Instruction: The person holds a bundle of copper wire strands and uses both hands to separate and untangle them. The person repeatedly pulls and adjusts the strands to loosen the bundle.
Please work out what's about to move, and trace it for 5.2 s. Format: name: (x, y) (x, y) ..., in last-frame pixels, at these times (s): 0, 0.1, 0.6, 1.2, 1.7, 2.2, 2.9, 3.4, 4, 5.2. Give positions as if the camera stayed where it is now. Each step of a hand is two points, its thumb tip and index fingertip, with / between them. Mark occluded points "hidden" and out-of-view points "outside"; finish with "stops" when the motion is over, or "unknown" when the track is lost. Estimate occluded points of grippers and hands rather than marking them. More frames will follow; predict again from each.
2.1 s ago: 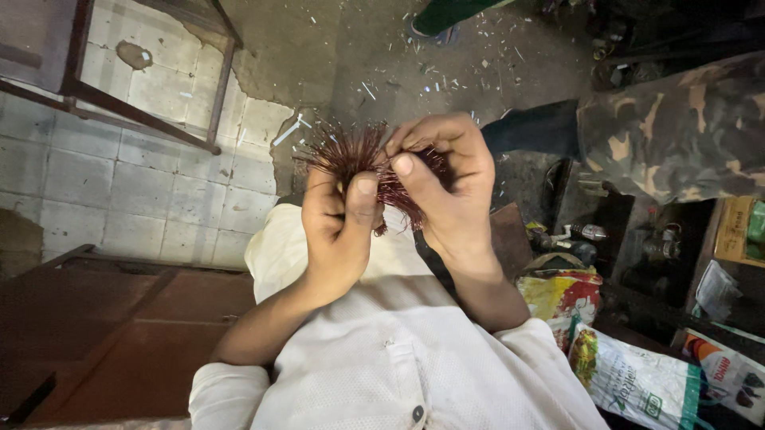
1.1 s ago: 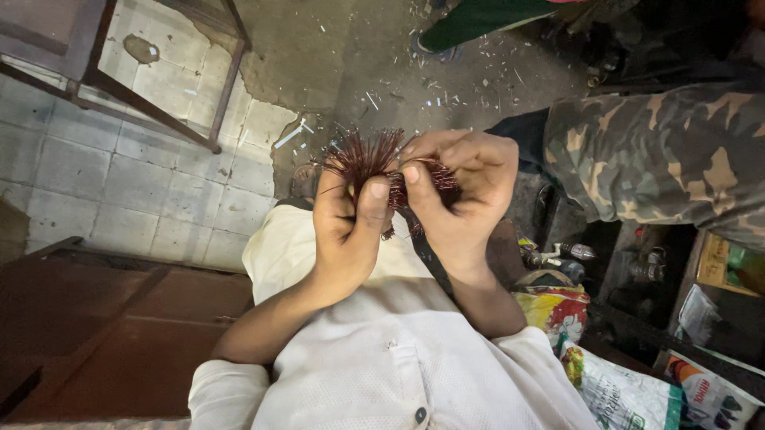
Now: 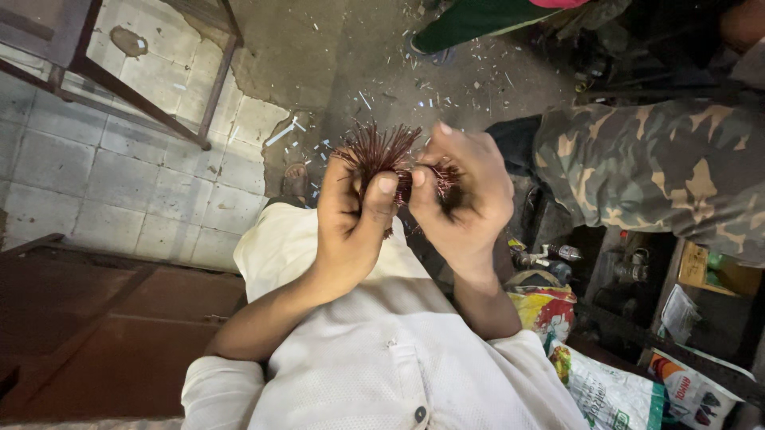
bundle of copper wire strands: (392, 170) (393, 168) (393, 170) (396, 170) (395, 166) (393, 166) (402, 172) (402, 171) (409, 174) (409, 160)
left hand: (387, 181)/(384, 166) (390, 179)/(387, 167) (384, 183)/(386, 162) (392, 185)/(386, 165) (392, 180)/(386, 161) (384, 174)/(388, 158) (400, 183)/(397, 168) (396, 179)/(391, 160) (398, 175)/(397, 158) (407, 171)/(401, 153)
right hand: (418, 169)/(446, 135) (419, 168)/(457, 145) (414, 173)/(442, 150) (417, 171)/(423, 162) (412, 170)/(422, 166) (419, 167)/(425, 161) (424, 170)/(433, 151) (450, 164)/(447, 154) (452, 155)/(454, 140) (433, 163)/(441, 158)

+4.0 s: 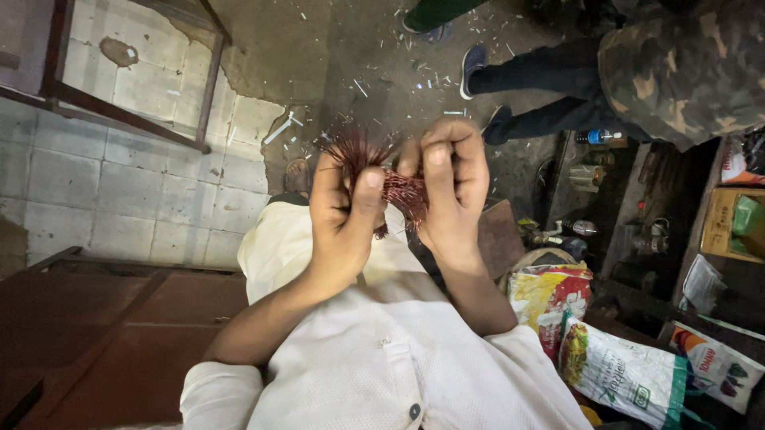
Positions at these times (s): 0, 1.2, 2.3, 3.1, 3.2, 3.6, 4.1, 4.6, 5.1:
bundle of copper wire strands: (382, 174) (381, 160) (372, 151) (377, 155) (379, 155) (378, 163) (376, 167) (354, 174) (326, 206)
left hand: (372, 176)/(371, 158) (381, 172)/(374, 153) (364, 163)/(364, 147) (367, 164)/(365, 149) (369, 166)/(365, 149) (369, 166)/(370, 157) (368, 170)/(367, 160) (346, 182)/(344, 168) (326, 212)/(325, 192)
right hand: (423, 152)/(425, 136) (405, 161)/(414, 156) (390, 162)/(402, 146) (407, 152)/(409, 149) (409, 151)/(415, 146) (405, 161)/(412, 151) (417, 156)/(419, 142) (387, 163)/(386, 153) (362, 181)/(358, 173)

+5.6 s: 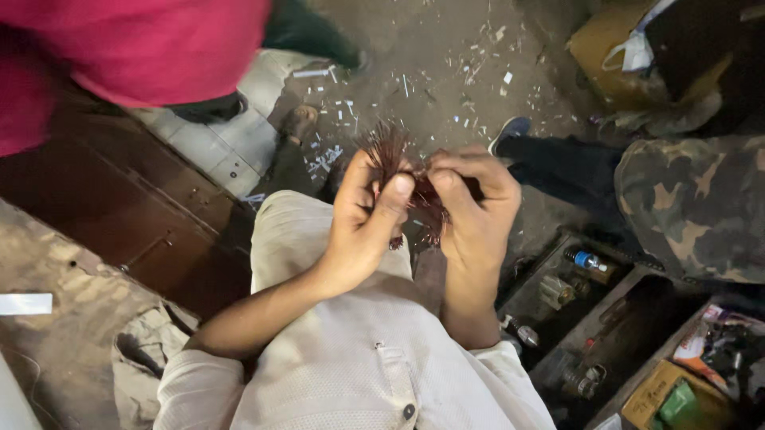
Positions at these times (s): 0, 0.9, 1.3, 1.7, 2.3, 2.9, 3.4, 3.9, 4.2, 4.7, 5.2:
bundle of copper wire strands: (409, 177) (386, 187) (369, 214) (363, 231) (375, 240) (387, 233) (392, 234) (396, 236) (398, 234) stops
left hand: (403, 183)/(402, 171) (376, 190)/(378, 178) (360, 215)/(366, 206) (357, 235)/(359, 219) (373, 247)/(370, 234) (391, 245)/(386, 224) (392, 243)/(384, 235) (391, 238)/(382, 233) (392, 241)/(388, 227) (389, 237)/(384, 227) (394, 234)/(389, 224)
right hand: (437, 175)/(441, 169) (406, 190)/(414, 175) (406, 212)/(414, 195) (403, 234)/(408, 218) (406, 236)/(410, 223) (406, 232)/(410, 223) (411, 241)/(417, 208) (418, 237)/(421, 219) (411, 227)/(414, 219) (404, 232)/(408, 219) (424, 229)/(432, 199)

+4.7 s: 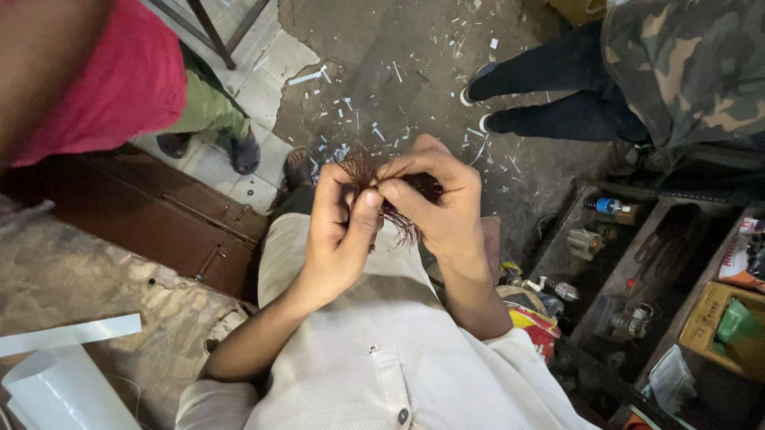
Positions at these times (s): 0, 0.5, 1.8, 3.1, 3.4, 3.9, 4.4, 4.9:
left hand: (373, 195)/(368, 188) (379, 193)/(373, 184) (378, 194)/(372, 178) (376, 191)/(373, 178) (381, 192)/(377, 179) (377, 187)/(372, 170) (387, 197)/(384, 175) (381, 194)/(374, 177)
right hand: (387, 188)/(389, 173) (405, 179)/(409, 148) (394, 185)/(399, 173) (405, 171)/(406, 154) (400, 178)/(402, 147) (407, 172)/(405, 162) (399, 181)/(401, 174) (415, 171)/(414, 152)

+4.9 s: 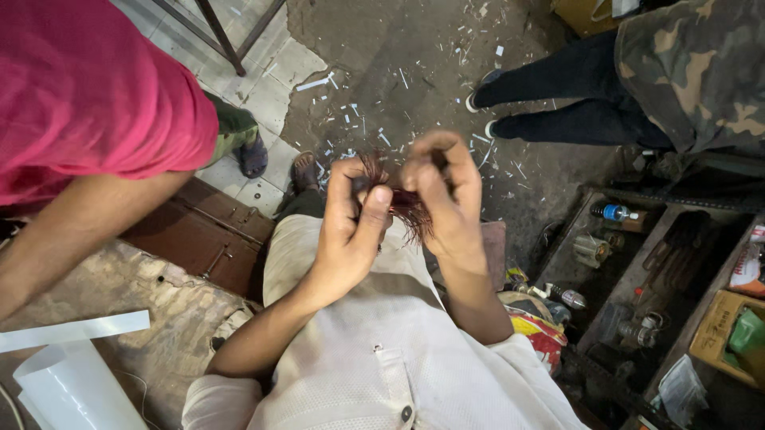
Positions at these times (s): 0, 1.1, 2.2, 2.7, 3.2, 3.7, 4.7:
right hand: (417, 170)/(416, 151) (398, 177)/(405, 173) (420, 178)/(419, 155) (400, 195)/(404, 169) (411, 179)/(415, 166) (417, 170)/(422, 162) (396, 181)/(396, 168)

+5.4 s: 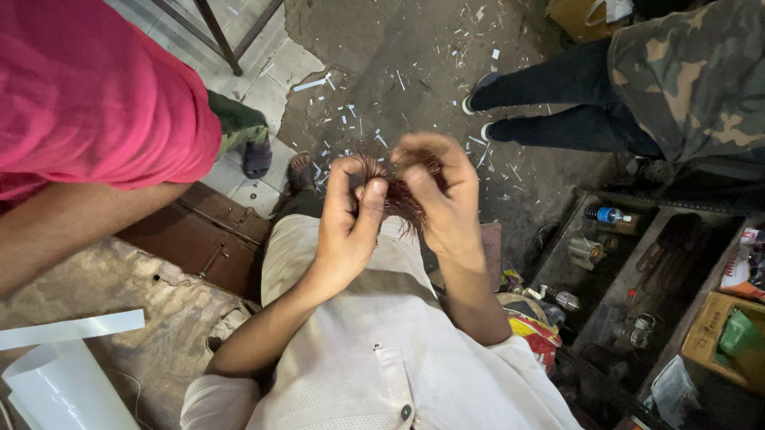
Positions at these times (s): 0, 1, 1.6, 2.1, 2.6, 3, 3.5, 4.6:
bundle of copper wire strands: (393, 189) (396, 194) (398, 198) stops
right hand: (408, 172)/(406, 157) (399, 181)/(403, 172) (400, 186)/(402, 156) (397, 187)/(397, 162) (412, 171)/(410, 162) (431, 168)/(417, 144) (401, 177)/(404, 169) (410, 173)/(409, 168)

